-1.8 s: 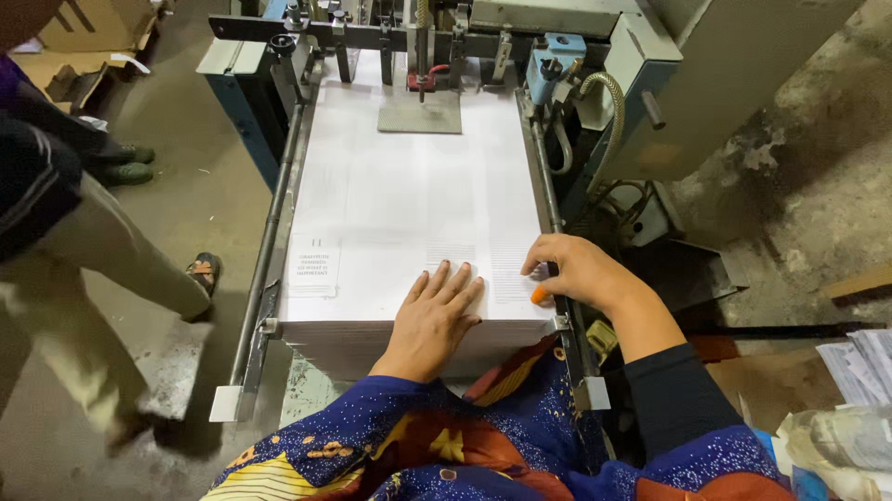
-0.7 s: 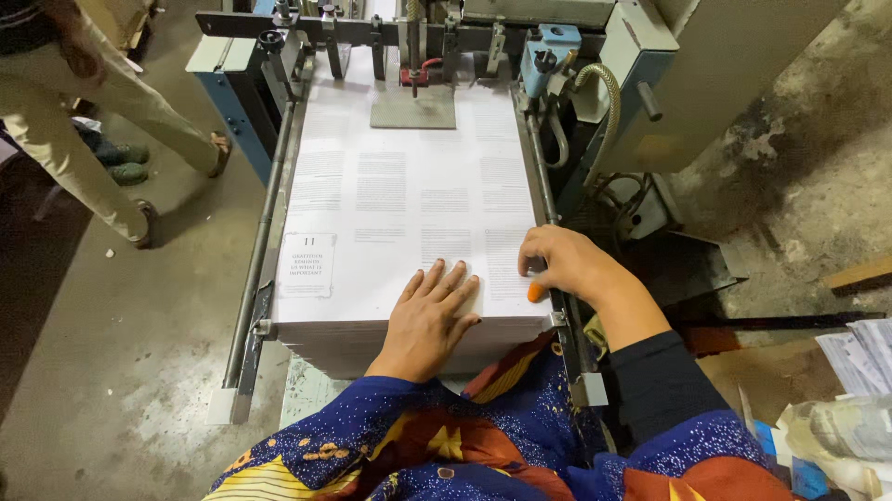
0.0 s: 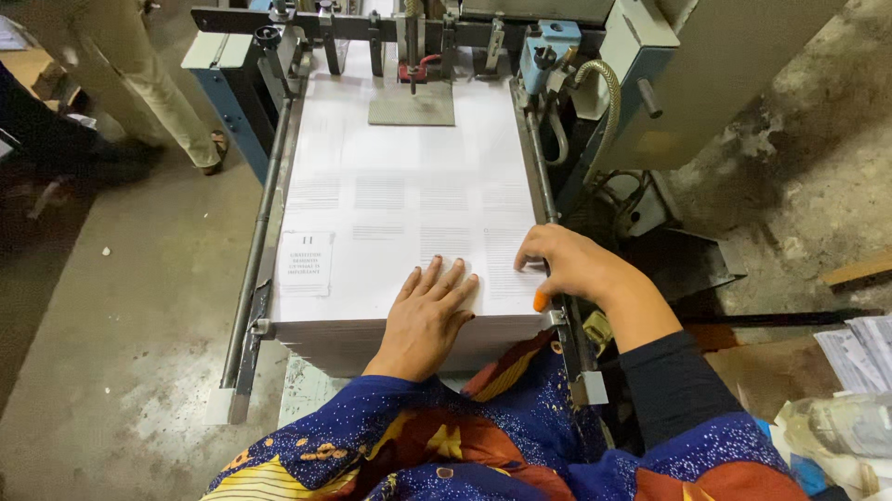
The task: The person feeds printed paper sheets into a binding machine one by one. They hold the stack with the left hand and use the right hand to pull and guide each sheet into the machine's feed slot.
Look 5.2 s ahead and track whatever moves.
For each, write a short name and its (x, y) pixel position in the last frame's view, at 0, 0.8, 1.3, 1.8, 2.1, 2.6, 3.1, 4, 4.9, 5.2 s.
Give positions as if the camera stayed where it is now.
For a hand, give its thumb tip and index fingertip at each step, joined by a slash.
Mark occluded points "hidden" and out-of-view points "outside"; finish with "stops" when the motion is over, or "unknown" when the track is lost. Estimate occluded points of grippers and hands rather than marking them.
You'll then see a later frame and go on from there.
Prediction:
right hand: (536, 310)/(528, 270) (535, 308)/(528, 272) (524, 282)/(529, 272) (530, 289)/(532, 271) (535, 312)/(523, 269) (523, 277)/(529, 271) (535, 302)/(528, 271) (538, 304)/(525, 268) (533, 310)/(521, 268) (524, 295)/(527, 267)

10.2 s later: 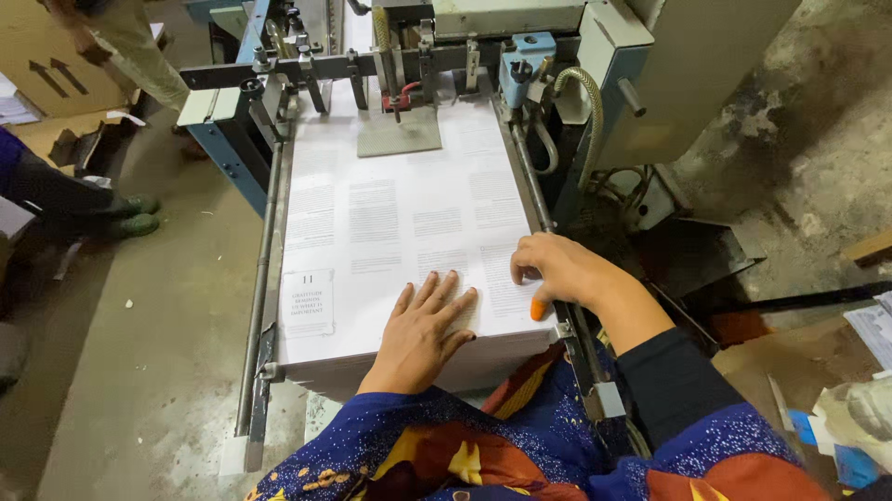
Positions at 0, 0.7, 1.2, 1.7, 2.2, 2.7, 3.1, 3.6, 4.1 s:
right hand: (534, 324)/(527, 285) (536, 327)/(523, 284) (533, 320)/(528, 284) (523, 306)/(527, 281) (533, 321)/(525, 285) (536, 325)/(527, 284) (523, 308)/(527, 283) (531, 324)/(527, 288) (534, 325)/(528, 289)

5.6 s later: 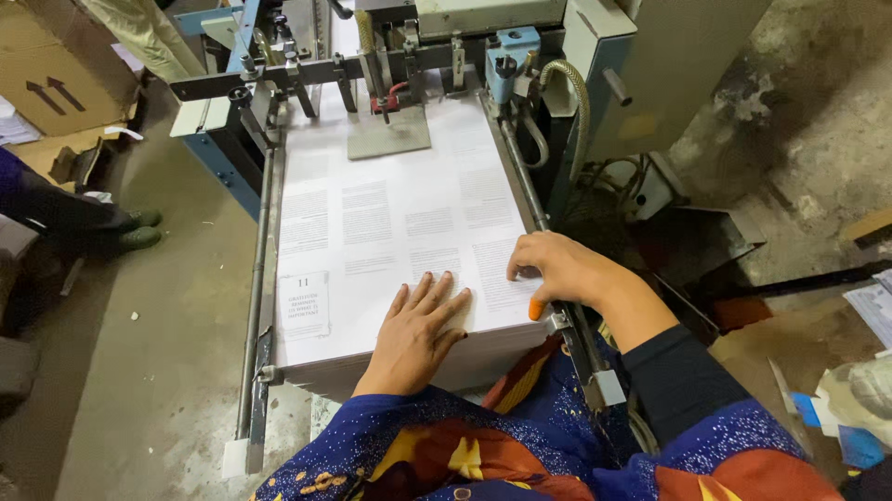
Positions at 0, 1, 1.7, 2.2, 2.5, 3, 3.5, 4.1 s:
right hand: (531, 320)/(524, 280) (519, 293)/(521, 275) (520, 300)/(526, 279) (528, 319)/(523, 280) (521, 291)/(524, 280) (532, 314)/(524, 281) (533, 322)/(525, 284) (529, 314)/(531, 286)

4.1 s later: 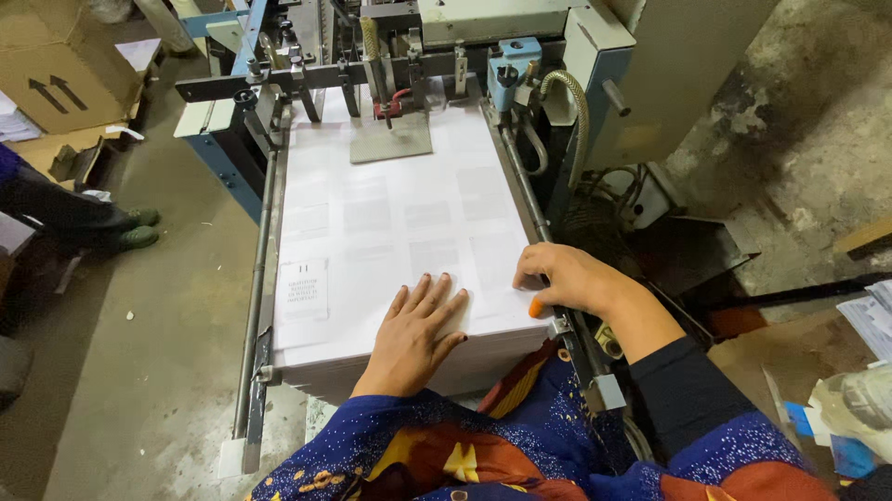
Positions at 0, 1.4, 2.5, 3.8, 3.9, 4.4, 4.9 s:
right hand: (527, 318)/(529, 290) (529, 311)/(526, 281) (536, 322)/(525, 283) (531, 297)/(528, 290) (537, 312)/(521, 288) (527, 299)/(528, 281) (529, 310)/(525, 280)

